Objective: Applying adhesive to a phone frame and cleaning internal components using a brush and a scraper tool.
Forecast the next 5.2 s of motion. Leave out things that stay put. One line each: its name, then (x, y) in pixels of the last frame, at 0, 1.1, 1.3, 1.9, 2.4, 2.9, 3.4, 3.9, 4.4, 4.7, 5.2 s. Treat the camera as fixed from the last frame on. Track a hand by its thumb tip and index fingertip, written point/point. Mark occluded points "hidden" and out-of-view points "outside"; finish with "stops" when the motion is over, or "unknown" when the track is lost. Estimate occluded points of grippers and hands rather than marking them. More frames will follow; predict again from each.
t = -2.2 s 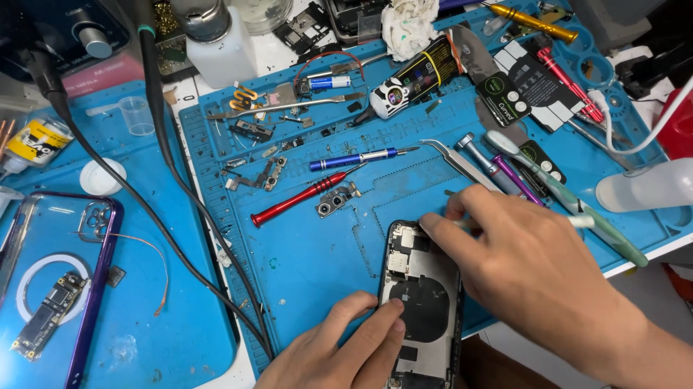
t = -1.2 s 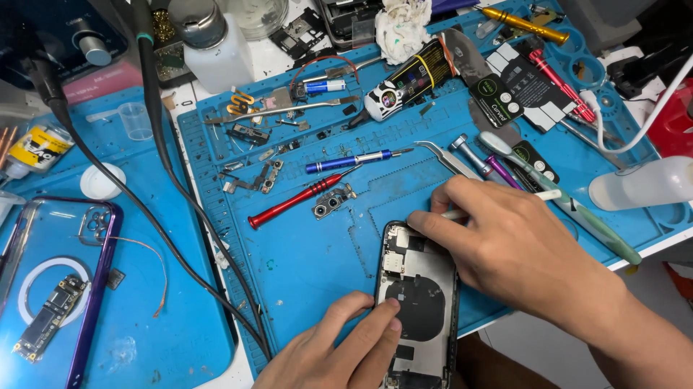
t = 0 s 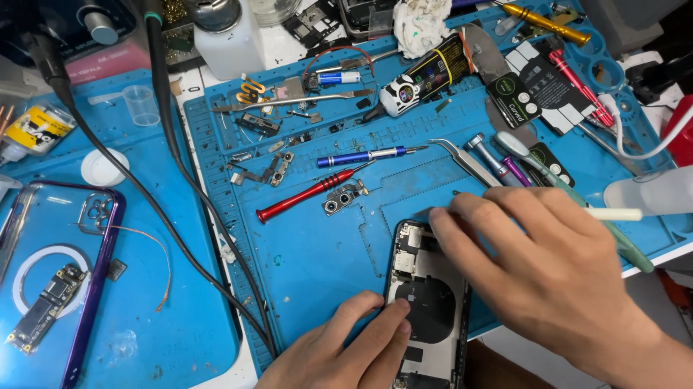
open black phone frame: (428, 308) (428, 308) (428, 309) (428, 307) (411, 301) (416, 297) (384, 302) (382, 302) (390, 303) (401, 306) (419, 297)
white-handled scraper knife: (593, 214) (563, 207) (569, 216) (558, 222) (519, 236) (649, 244) (556, 311) (522, 306) (531, 333) (539, 348) (547, 351)
left hand: (395, 370)/(417, 325) (399, 374)/(416, 316) (399, 361)/(412, 307) (403, 353)/(415, 300) (405, 382)/(390, 311) (433, 352)/(387, 228) (372, 370)/(378, 232) (375, 362)/(361, 239) (377, 367)/(367, 241) (375, 323)/(385, 256) (406, 322)/(409, 280)
right hand: (441, 231)/(440, 214) (419, 241)/(418, 220) (422, 239)/(425, 216) (516, 243)/(467, 211) (534, 258)/(500, 241) (563, 263)/(540, 246) (491, 293)/(482, 289) (462, 289)/(458, 286) (472, 303)/(472, 305) (478, 316)/(480, 313) (480, 319)/(478, 315)

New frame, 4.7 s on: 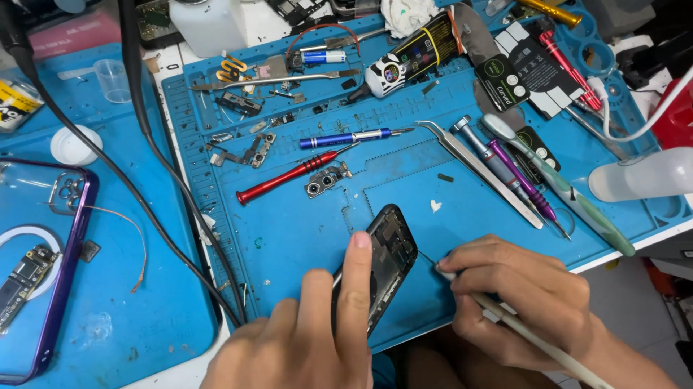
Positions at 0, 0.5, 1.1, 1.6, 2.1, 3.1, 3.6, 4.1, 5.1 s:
open black phone frame: (377, 281) (395, 272) (383, 281) (394, 275) (389, 272) (350, 257) (349, 255) (353, 268) (370, 269)
white-handled scraper knife: (513, 322) (520, 325) (517, 335) (512, 330) (513, 335) (468, 175) (438, 182) stops
translucent squeeze bottle with nozzle: (649, 176) (649, 176) (649, 176) (649, 176) (649, 176) (649, 176) (654, 168) (618, 191) (546, 327)
left hand: (351, 298)/(361, 231) (383, 299)/(385, 255) (348, 306)/(364, 236) (363, 299)/(377, 235) (343, 293)/(375, 228) (346, 323)/(340, 186) (348, 316)/(337, 182) (377, 334)/(344, 195) (377, 338)/(358, 210)
right hand: (453, 290)/(456, 288) (456, 294)/(455, 291) (456, 296)/(459, 295) (453, 301)/(452, 302) (443, 306)/(443, 312) (477, 241)/(466, 191) (628, 168)/(661, 172) (563, 221)/(666, 130) (539, 355)/(520, 294)

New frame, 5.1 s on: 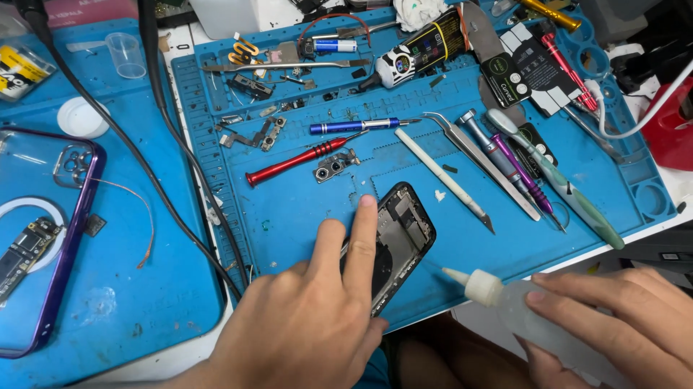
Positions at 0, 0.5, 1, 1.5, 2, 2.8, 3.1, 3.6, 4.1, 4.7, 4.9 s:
open black phone frame: (383, 259) (391, 258) (365, 255) (367, 251) (384, 247) (385, 243) (391, 247) (390, 244) (384, 245) (388, 247) (382, 246)
translucent squeeze bottle with nozzle: (547, 320) (565, 320) (683, 171) (631, 162) stops
green toothbrush: (556, 177) (556, 177) (556, 177) (556, 177) (558, 180) (490, 239) (485, 244) (478, 239) (498, 237) (509, 234) (515, 245)
left hand: (387, 328)/(375, 200) (361, 286)/(381, 207) (377, 325)/(357, 185) (360, 324)/(364, 188) (365, 315)/(385, 190) (335, 286)/(395, 193) (332, 267)/(404, 195) (341, 296)/(397, 195) (350, 308)/(400, 192) (345, 304)/(398, 203) (354, 323)/(386, 195)
right hand: (543, 345)/(528, 286) (547, 361)/(543, 277) (675, 184)/outside (637, 197)/outside (583, 207)/(590, 181) (552, 228)/(490, 233) (564, 230)/(488, 236) (551, 227)/(477, 233) (571, 235)/(498, 228) (588, 233)/(508, 224) (554, 266)/(514, 233)

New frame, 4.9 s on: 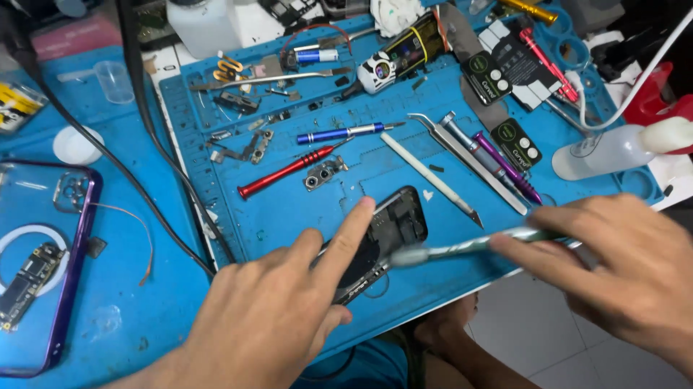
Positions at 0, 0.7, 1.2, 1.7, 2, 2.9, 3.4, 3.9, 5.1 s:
open black phone frame: (369, 249) (362, 266) (357, 268) (358, 267) (356, 266) (353, 251) (347, 246) (352, 279) (352, 283)
translucent squeeze bottle with nozzle: (614, 150) (614, 150) (614, 150) (614, 150) (614, 150) (614, 150) (611, 160) (495, 245) (505, 260)
green toothbrush: (498, 240) (451, 274) (456, 262) (457, 269) (446, 281) (639, 258) (643, 199) (602, 221) (608, 244)
left hand: (347, 325)/(369, 199) (389, 334)/(340, 198) (378, 341)/(351, 202) (378, 341)/(346, 222) (375, 339)/(344, 221) (360, 307)/(343, 224) (354, 306)/(363, 228) (365, 345)/(375, 267) (370, 346)/(377, 272)
right hand: (536, 259)/(495, 229) (444, 370)/(452, 271) (483, 306)/(461, 264) (478, 312)/(462, 272) (475, 325)/(451, 281) (640, 212)/(638, 207) (575, 173)/(637, 162) (505, 273)/(561, 248) (522, 288)/(553, 256)

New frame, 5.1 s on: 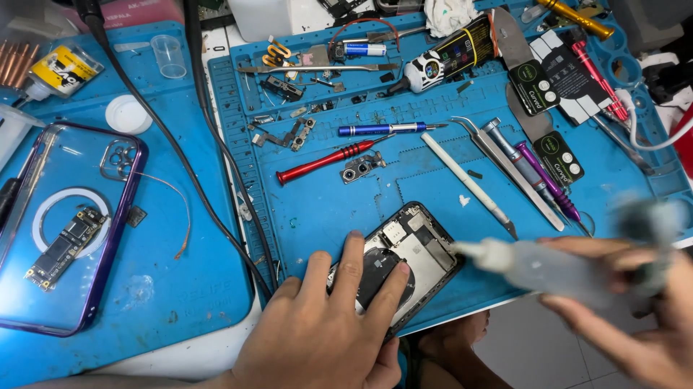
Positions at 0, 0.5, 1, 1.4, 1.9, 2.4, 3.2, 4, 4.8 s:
translucent squeeze bottle with nozzle: (547, 269) (667, 167) (661, 177) stops
green toothbrush: (653, 265) (586, 270) (526, 274) (484, 277) (492, 273) (495, 266) (494, 262) (503, 244) (507, 251)
right hand: (553, 301)/(589, 272) (634, 172)/(654, 174) unknown

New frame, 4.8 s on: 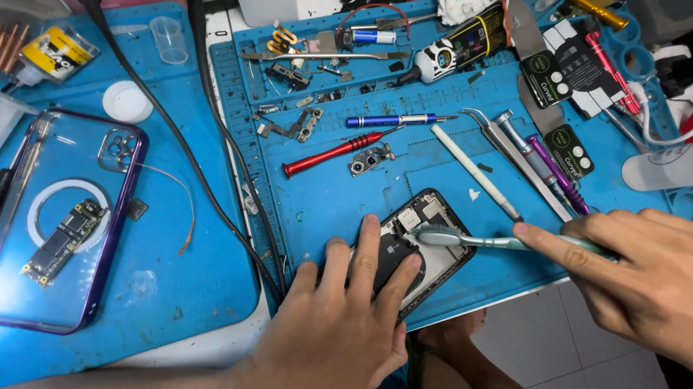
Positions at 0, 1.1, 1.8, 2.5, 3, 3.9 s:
green toothbrush: (518, 243) (507, 239) (515, 243) (520, 226) (524, 232) (514, 232)
right hand: (574, 259)/(515, 222) (561, 250)/(502, 219) (570, 259)/(512, 226) (567, 245)/(511, 215) (573, 252)/(521, 218) (556, 255)/(514, 228)

